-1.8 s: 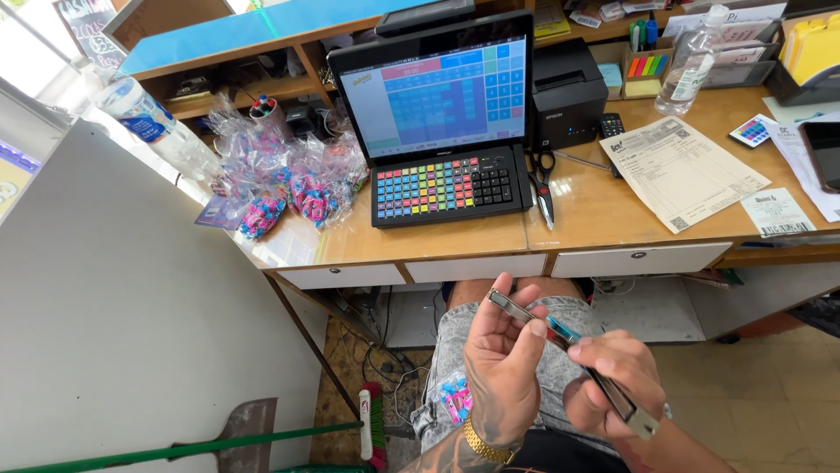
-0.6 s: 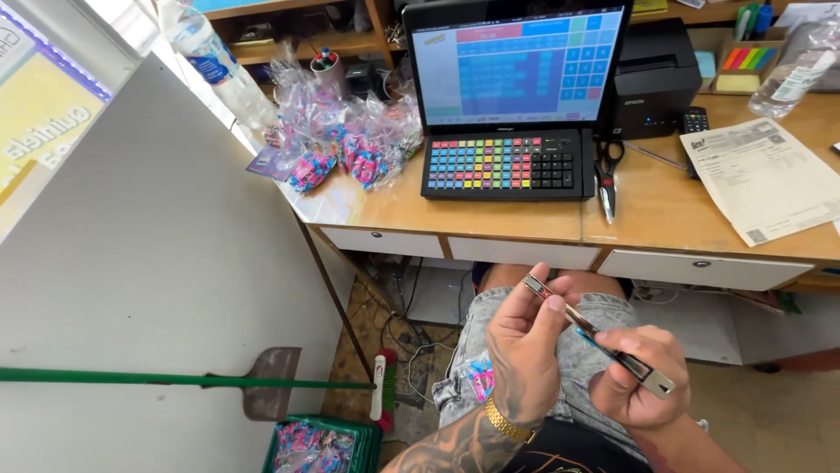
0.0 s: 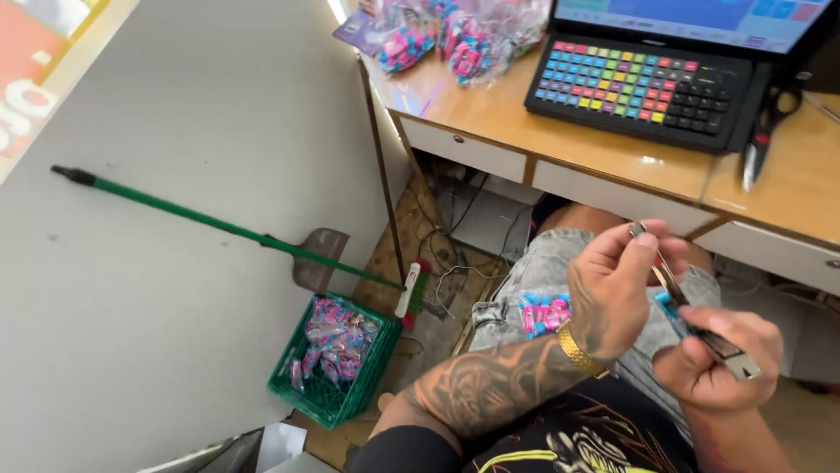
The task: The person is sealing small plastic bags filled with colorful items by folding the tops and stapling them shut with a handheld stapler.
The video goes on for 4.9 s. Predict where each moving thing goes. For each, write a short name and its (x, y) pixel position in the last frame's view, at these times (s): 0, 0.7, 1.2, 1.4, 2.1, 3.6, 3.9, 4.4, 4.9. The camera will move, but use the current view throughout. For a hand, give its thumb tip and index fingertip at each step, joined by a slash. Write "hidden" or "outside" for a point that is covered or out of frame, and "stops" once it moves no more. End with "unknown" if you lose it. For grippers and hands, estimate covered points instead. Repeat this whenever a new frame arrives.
blue stapler: (685, 313) (690, 296) (769, 345) outside (663, 345) (579, 279) (605, 289) (657, 315) (630, 286)
small clear bag of pink and blue items: (546, 314) (546, 314) (546, 314) (546, 314) (546, 314) (552, 325) (559, 326) (591, 334) (579, 304)
left hand: (651, 235)/(669, 231) (690, 268)/(697, 239) (698, 337)/(722, 280) (717, 376)/(733, 368) (655, 296)/(632, 298) (526, 300)/(522, 302) (532, 299)/(535, 298) (557, 300)/(562, 302) (563, 285)/(562, 285)
right hand: (700, 346)/(731, 328) (702, 288)/(690, 265) outside/(800, 283) outside unknown

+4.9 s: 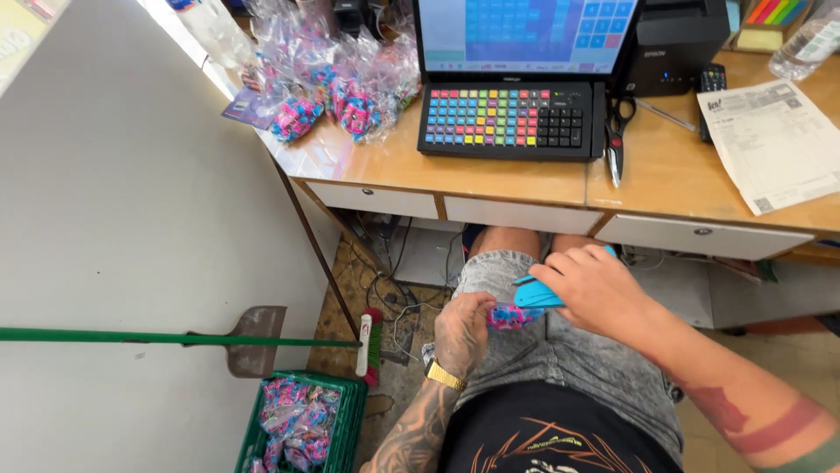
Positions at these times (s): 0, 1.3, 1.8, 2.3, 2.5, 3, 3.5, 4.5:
blue stapler: (551, 286) (550, 281) (557, 288) (569, 299) (560, 293) (561, 298) (644, 231) (699, 161)
small clear bag of pink and blue items: (513, 315) (510, 313) (516, 314) (399, 336) (359, 424) (289, 420) hidden hidden
small clear bag of pink and blue items: (354, 106) (354, 106) (354, 106) (354, 106) (354, 106) (354, 106) (357, 108) (424, 238)
left hand: (495, 301)/(494, 302) (486, 302)/(485, 301) (502, 318)/(494, 297) (393, 341)/(393, 338) (348, 417)/(351, 418) (298, 400)/(301, 414) (383, 141)/(377, 134) (414, 196)/(412, 198)
right hand: (555, 305)/(539, 274) (560, 296)/(549, 263) (538, 303)/(540, 284) (557, 292)/(552, 280) (549, 286)/(546, 278) (549, 304)/(547, 287) (641, 247)/(663, 225) (457, 248)/(448, 222)

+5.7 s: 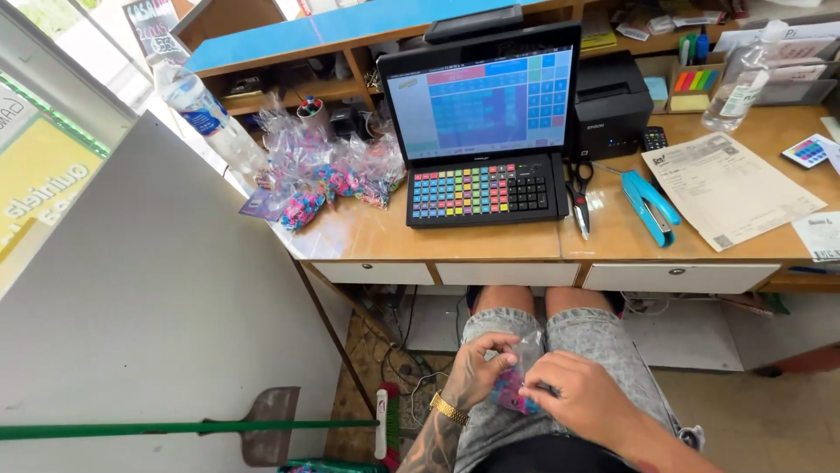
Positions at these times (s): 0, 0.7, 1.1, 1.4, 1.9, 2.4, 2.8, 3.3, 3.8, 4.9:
small clear bag of pink and blue items: (514, 384) (513, 393) (506, 399) (503, 404) (503, 395) (502, 385) (496, 387) stops
left hand: (517, 358)/(517, 338) (483, 376)/(490, 374) (480, 397)/(460, 396) (475, 394)/(453, 390) (466, 380)/(466, 374) (465, 370)/(473, 366) (447, 364)/(456, 358) (433, 360)/(439, 355) (446, 368)/(448, 362) (465, 376)/(460, 354)
right hand: (520, 394)/(532, 397) (542, 410)/(549, 392) (538, 402)/(558, 396) (539, 394)/(542, 380) (541, 387)/(543, 378) (528, 375)/(530, 356) (517, 354)/(505, 351) (521, 347)/(507, 347) (530, 345)/(520, 344) (519, 370)/(511, 343)

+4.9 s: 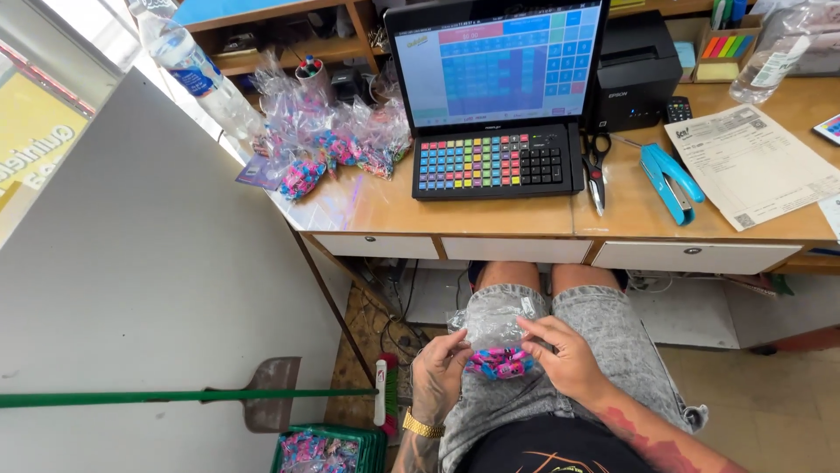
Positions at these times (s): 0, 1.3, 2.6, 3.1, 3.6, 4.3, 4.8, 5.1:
small clear bag of pink and blue items: (497, 357) (509, 364) (524, 368) (535, 372) (532, 372) (529, 377) (517, 374) (510, 375)
left hand: (470, 351)/(466, 330) (474, 357)/(474, 354) (498, 357)/(502, 360) (541, 357)/(520, 353) (537, 362)/(514, 359) (539, 362)/(510, 362) (502, 364)/(495, 366) (476, 368)/(475, 369)
right hand: (525, 346)/(518, 319) (546, 366)/(546, 364) (546, 363)/(547, 359) (545, 363)/(541, 360) (538, 365)/(535, 347) (545, 365)/(534, 363) (538, 367)/(525, 355) (540, 367)/(526, 356)

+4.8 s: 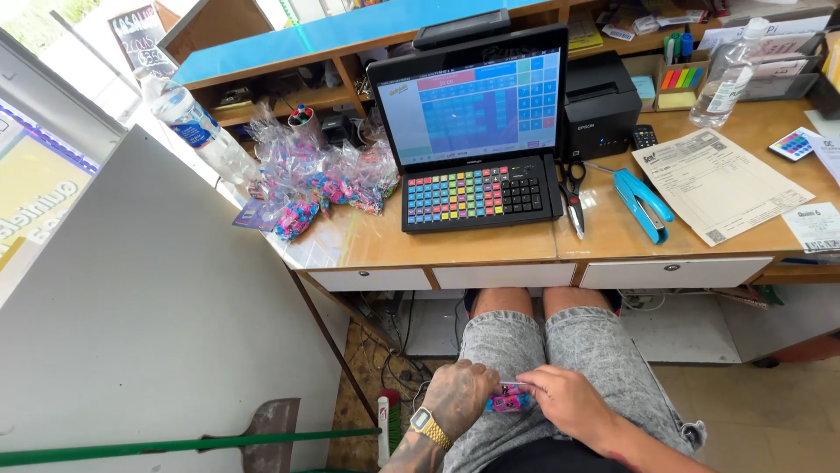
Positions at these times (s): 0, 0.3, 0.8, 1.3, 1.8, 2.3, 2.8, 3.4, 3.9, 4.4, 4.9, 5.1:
blue stapler: (642, 204) (642, 204) (642, 204) (642, 204) (646, 228) (536, 374) (537, 368) (545, 353) (536, 380) (549, 365) (533, 369) (540, 363)
left hand: (494, 388)/(487, 391) (469, 394)/(468, 395) (516, 395)/(511, 378) (493, 403)/(490, 409) (511, 385)/(490, 394) (509, 384)/(496, 392) (511, 384)/(502, 387) (510, 383)/(506, 386) (510, 377)/(500, 395) (511, 383)/(501, 389) (508, 390)/(499, 378) (484, 386)/(483, 380)
right hand: (529, 389)/(516, 378) (531, 389)/(518, 379) (530, 389)/(519, 385) (582, 268)/(605, 242) (624, 241)/(632, 234) (517, 391)/(515, 369) (522, 377)/(517, 363) (565, 355)/(545, 347) (558, 370)/(550, 368) (567, 366)/(541, 350) (517, 378)/(516, 368) (526, 374)/(523, 366)

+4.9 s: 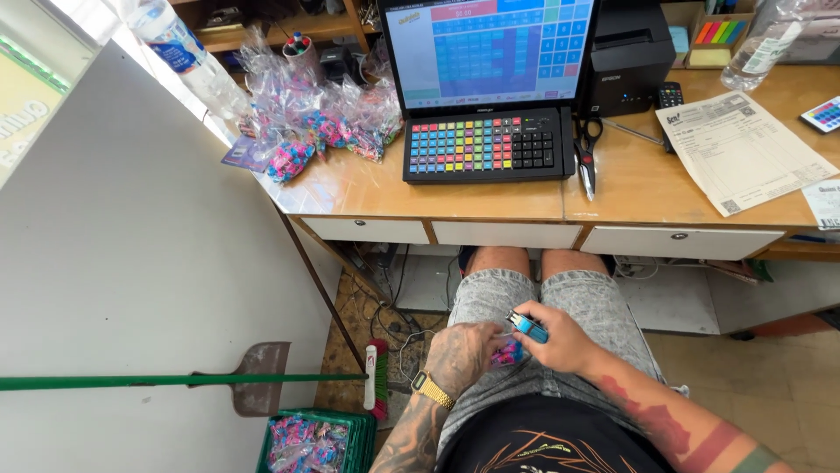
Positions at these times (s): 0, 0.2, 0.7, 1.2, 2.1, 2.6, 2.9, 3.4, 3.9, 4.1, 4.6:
blue stapler: (530, 328) (538, 323) (517, 320) (497, 326) (507, 329) (581, 316) (540, 332) (522, 346) (515, 352) (537, 346) (558, 316)
small clear bag of pink and blue items: (507, 352) (498, 349) (496, 348) (488, 352) (486, 356) (508, 345) (500, 350) (487, 356) (489, 357) (486, 350) (319, 403)
left hand: (502, 347)/(494, 335) (479, 342)/(478, 336) (468, 333)/(470, 332) (465, 332)/(469, 326) (464, 337)/(471, 331) (485, 343)/(482, 341) (477, 348)/(477, 346) (473, 345)/(468, 341) (501, 372)/(492, 335) (494, 362)/(480, 353) (304, 397)/(311, 380)
right hand: (513, 336)/(513, 327) (522, 333)/(521, 324) (534, 332)/(513, 309) (513, 328)/(502, 319) (524, 330)/(500, 315) (570, 330)/(572, 307) (536, 345)/(523, 321) (532, 358)/(511, 335) (524, 364)/(502, 345) (515, 349)/(507, 336) (543, 316)/(542, 305)

